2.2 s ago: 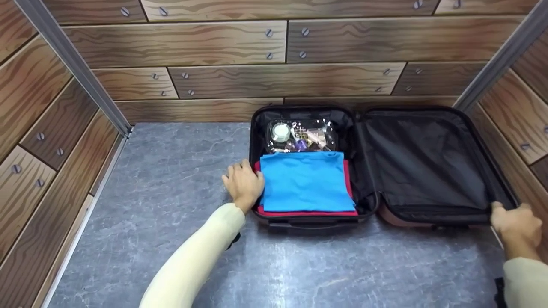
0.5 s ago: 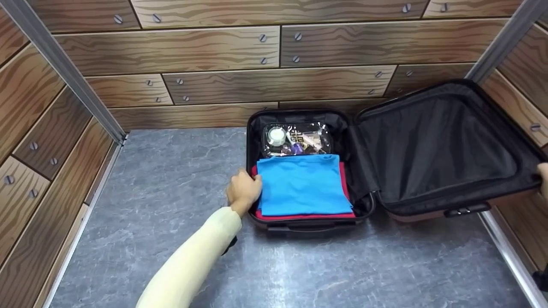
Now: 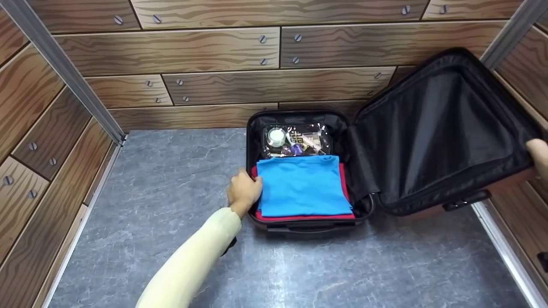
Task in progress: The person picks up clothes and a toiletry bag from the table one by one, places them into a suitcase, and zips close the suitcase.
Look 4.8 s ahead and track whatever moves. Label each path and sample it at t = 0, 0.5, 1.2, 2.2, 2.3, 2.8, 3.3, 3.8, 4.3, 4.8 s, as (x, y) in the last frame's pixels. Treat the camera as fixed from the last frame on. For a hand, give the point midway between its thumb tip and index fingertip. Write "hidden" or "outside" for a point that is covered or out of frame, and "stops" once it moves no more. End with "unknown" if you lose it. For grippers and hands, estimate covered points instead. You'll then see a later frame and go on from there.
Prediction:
rose-gold hard-shell suitcase: (366, 158) (362, 155) (358, 155) (353, 151) (353, 151) (345, 153) (334, 148) (328, 149) (325, 148) (322, 151)

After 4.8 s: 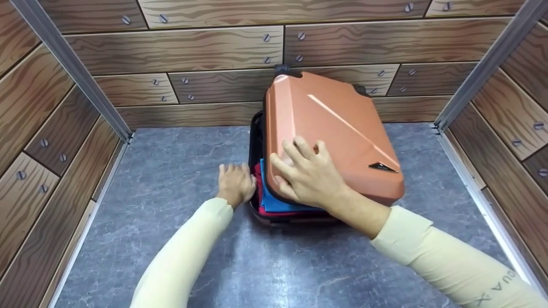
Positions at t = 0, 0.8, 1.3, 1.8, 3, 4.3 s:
rose-gold hard-shell suitcase: (325, 147) (315, 153) stops
left hand: (259, 177) (259, 174) (258, 169) (273, 150) unknown
right hand: (285, 168) (358, 156) (369, 157) (367, 157) (377, 175) (386, 198)

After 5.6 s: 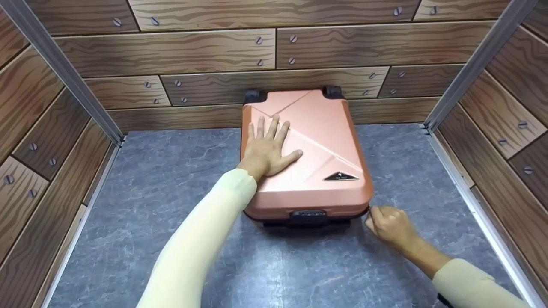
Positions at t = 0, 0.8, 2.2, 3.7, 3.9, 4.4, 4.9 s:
right hand: (380, 219) (380, 219) (344, 231) (313, 234) (307, 234) (294, 237) (283, 237)

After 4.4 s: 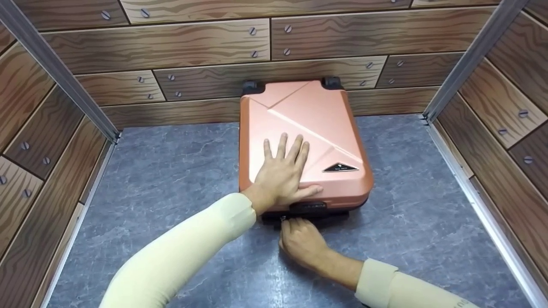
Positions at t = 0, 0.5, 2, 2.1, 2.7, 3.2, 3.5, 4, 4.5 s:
right hand: (293, 231) (281, 231) unknown

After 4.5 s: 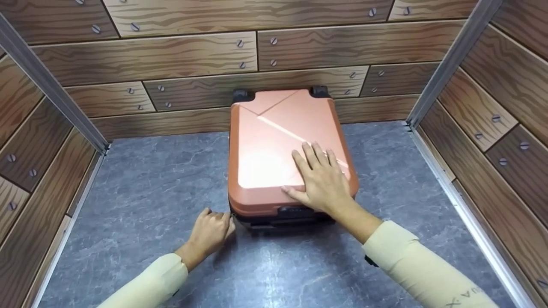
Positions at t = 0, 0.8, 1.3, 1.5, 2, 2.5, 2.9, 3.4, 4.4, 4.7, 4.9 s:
left hand: (239, 222) (238, 221) (236, 215) (236, 214) (233, 212) (232, 197) (232, 197) (233, 194) stops

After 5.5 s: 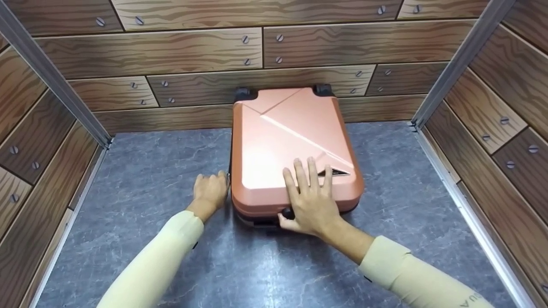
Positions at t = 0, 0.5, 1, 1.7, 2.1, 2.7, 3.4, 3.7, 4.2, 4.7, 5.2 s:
rose-gold hard-shell suitcase: (295, 155) (296, 155) (296, 156) (297, 158) (297, 158) (297, 159) (297, 161) (297, 162) (295, 164) stops
left hand: (232, 188) (232, 187) (232, 186) (234, 186) (233, 184) (233, 182) (232, 181) (232, 181) (232, 179) (229, 178) (227, 177)

